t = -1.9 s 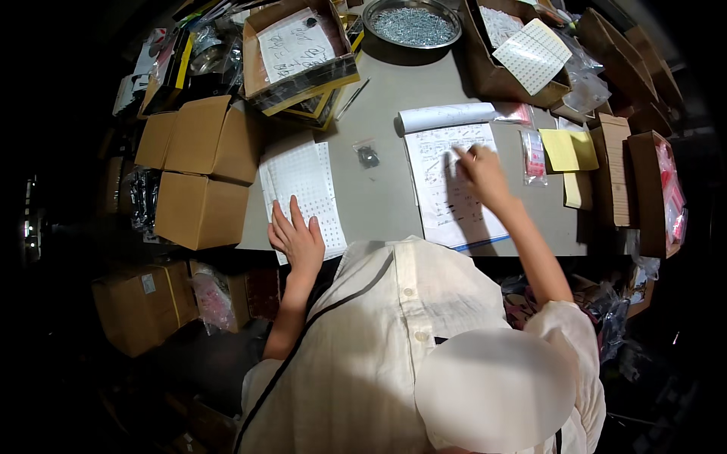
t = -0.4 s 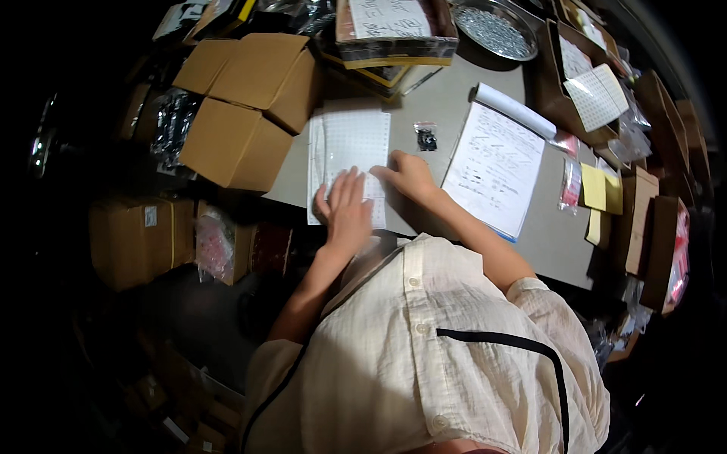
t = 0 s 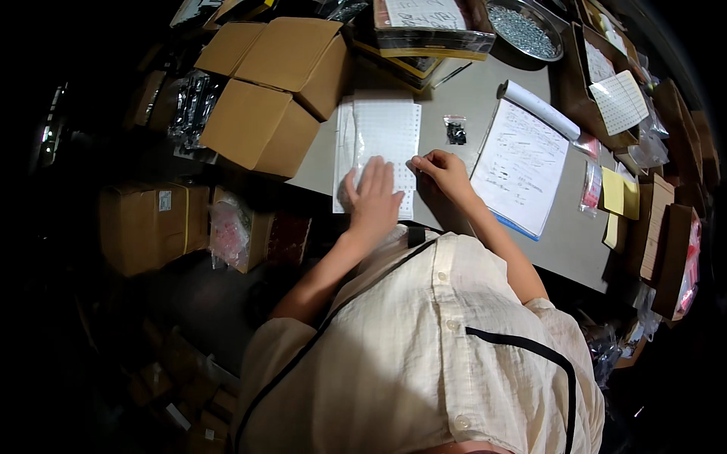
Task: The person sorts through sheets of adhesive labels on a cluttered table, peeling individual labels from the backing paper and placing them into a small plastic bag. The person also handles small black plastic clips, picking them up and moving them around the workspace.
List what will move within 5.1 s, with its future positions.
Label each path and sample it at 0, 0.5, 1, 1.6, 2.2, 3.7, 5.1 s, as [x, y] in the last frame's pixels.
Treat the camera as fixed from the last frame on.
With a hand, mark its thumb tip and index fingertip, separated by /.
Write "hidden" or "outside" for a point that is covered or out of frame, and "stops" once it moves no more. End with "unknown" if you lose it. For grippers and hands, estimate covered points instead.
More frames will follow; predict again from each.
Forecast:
glossy label sheet: [384, 150] [387, 155] [482, 141] [530, 132] stops
rubber-banded stack of label sheets: [409, 153] [409, 153] [409, 153] [405, 162] [446, 156] [506, 157] [531, 157]
left hand: [399, 194]/[388, 165] [395, 206]/[400, 185] [371, 195]/[348, 168] [393, 187]/[373, 150] [469, 203]/[472, 173] [458, 227]/[477, 207] [534, 138]/[504, 91]
right hand: [416, 162]/[423, 172] [414, 167]/[423, 173] [515, 164]/[517, 170] [426, 176]/[436, 150] [488, 146]/[457, 156] [534, 167]/[508, 147] [537, 173]/[503, 146]

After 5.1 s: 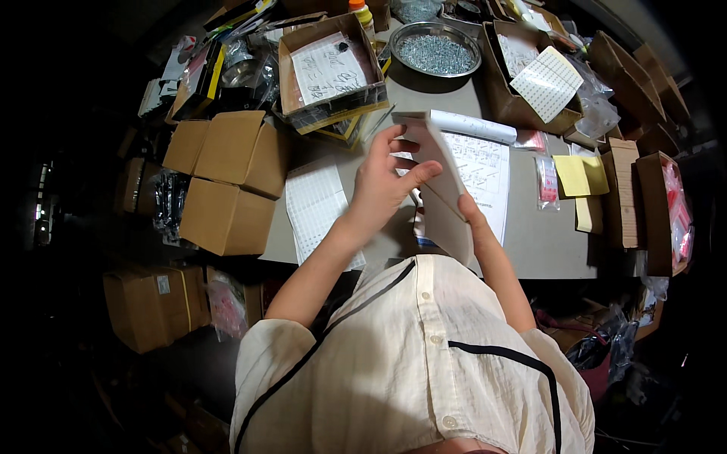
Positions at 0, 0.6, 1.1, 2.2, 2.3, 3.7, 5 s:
rubber-banded stack of label sheets: [438, 187] [434, 190] [446, 184] [509, 199] [493, 194] [483, 200] [503, 205]
white label sheet: hidden hidden [436, 213] [448, 120] stops
left hand: [439, 167]/[409, 130] [428, 165]/[409, 135] [415, 157]/[426, 155] [485, 210]/[495, 194] [490, 215]/[498, 201] [486, 209]/[490, 194] [413, 211]/[438, 192]
right hand: [462, 197]/[434, 179] [441, 204]/[432, 189] [456, 209]/[454, 185] [539, 212]/[490, 199] [530, 209]/[485, 200] [509, 194]/[500, 186] [521, 206]/[523, 199]

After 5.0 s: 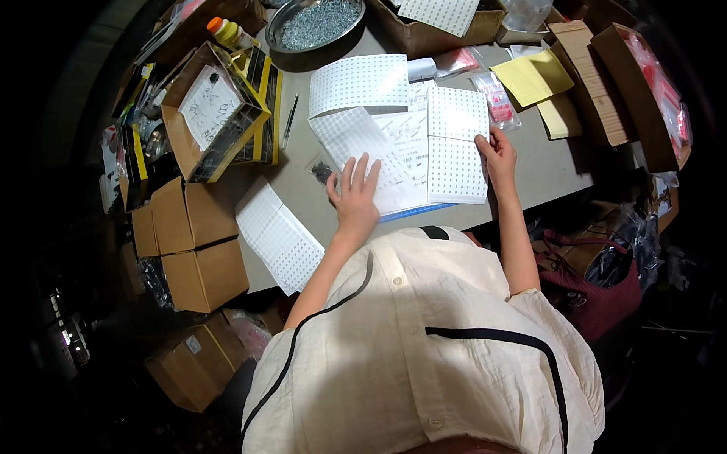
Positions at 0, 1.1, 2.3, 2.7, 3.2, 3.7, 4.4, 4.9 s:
rubber-banded stack of label sheets: [458, 144] [458, 143] [458, 143] [458, 144] [460, 142] [458, 145] [426, 167] [433, 164]
right hand: [477, 137]/[478, 129] [477, 137]/[480, 129] [478, 138]/[481, 130] [482, 135]/[481, 129] [486, 130]/[483, 128] [487, 137]/[482, 124] [447, 146]/[424, 129] [455, 143]/[434, 129]

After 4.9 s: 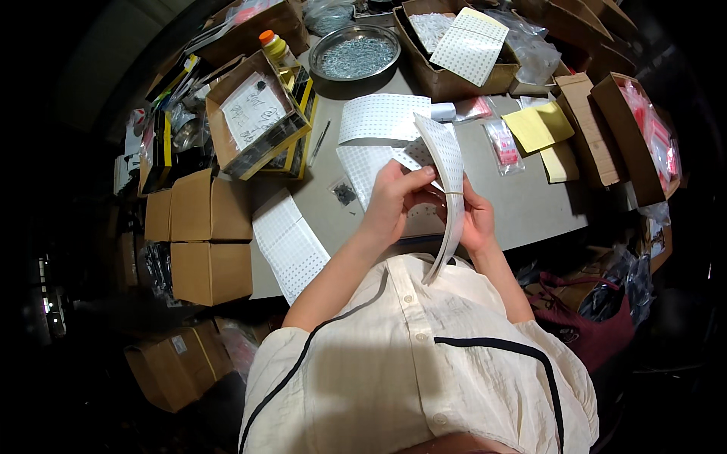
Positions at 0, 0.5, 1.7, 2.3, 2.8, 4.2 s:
rubber-banded stack of label sheets: [448, 193] [436, 193] [552, 231] [488, 214] [469, 215] [457, 200]
white label sheet: [418, 179] [396, 205] [371, 112] [366, 106] stops
left hand: [429, 167]/[437, 157] [411, 160]/[412, 134] [337, 135]/[324, 120] [438, 179]/[442, 164] [448, 179]/[441, 166] [418, 158]/[425, 162]
right hand: [467, 178]/[450, 165] [462, 180]/[437, 169] [546, 215]/[534, 188] [492, 191]/[474, 174] [472, 193]/[453, 179] [476, 185]/[457, 169]

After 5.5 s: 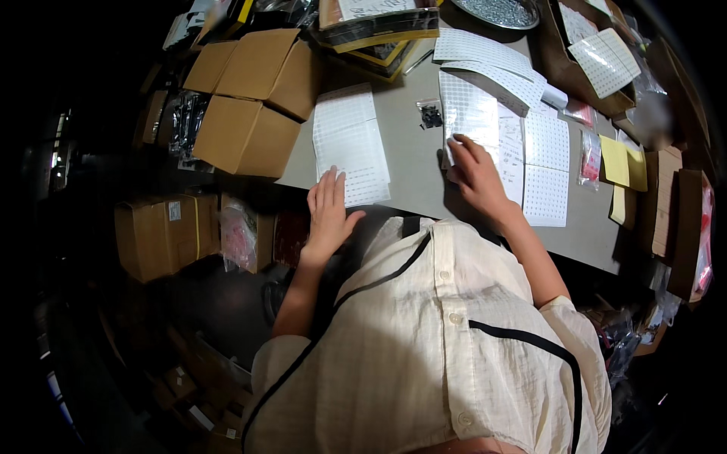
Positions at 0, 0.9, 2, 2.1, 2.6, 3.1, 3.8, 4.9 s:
small clear zip bag: [429, 113] [429, 113] [415, 133] [422, 135] [414, 154] [435, 145] [424, 122] [418, 159]
bunch of small black plastic clips: [431, 117] [431, 117] [415, 133] [422, 135] [414, 155] [433, 145] [422, 117] [422, 114]
left hand: [361, 211]/[343, 175] [361, 190]/[350, 166] [394, 120]/[405, 121] [403, 119]/[411, 122] [415, 128]/[411, 139] [435, 125]/[433, 133] [401, 124]/[415, 129] [408, 128]/[426, 142]
right hand: [460, 170]/[453, 144] [426, 140]/[425, 133] [431, 124]/[425, 123] [433, 123]/[425, 125] [423, 154]/[420, 159] [443, 145]/[440, 147] [431, 120]/[436, 131] [431, 157]/[429, 150]

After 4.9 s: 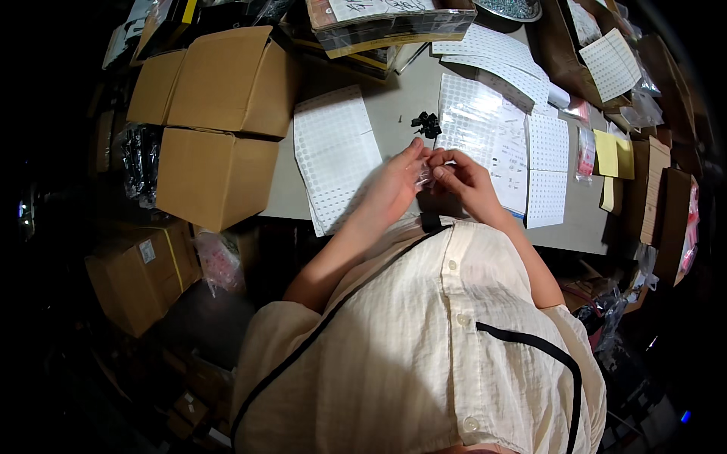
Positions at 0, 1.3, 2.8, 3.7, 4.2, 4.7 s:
small clear zip bag: [424, 174] [381, 167] [384, 162] [413, 164] [387, 158] [387, 157]
left hand: [413, 141]/[431, 154] [395, 165]/[384, 154] [393, 162]/[386, 150] [422, 161]/[414, 154] [408, 156]/[390, 154] [408, 153]/[391, 152]
right hand: [439, 172]/[434, 162] [447, 155]/[443, 139] [449, 148]/[446, 141] [425, 161]/[422, 157] [440, 155]/[434, 145] [424, 143]/[430, 133]

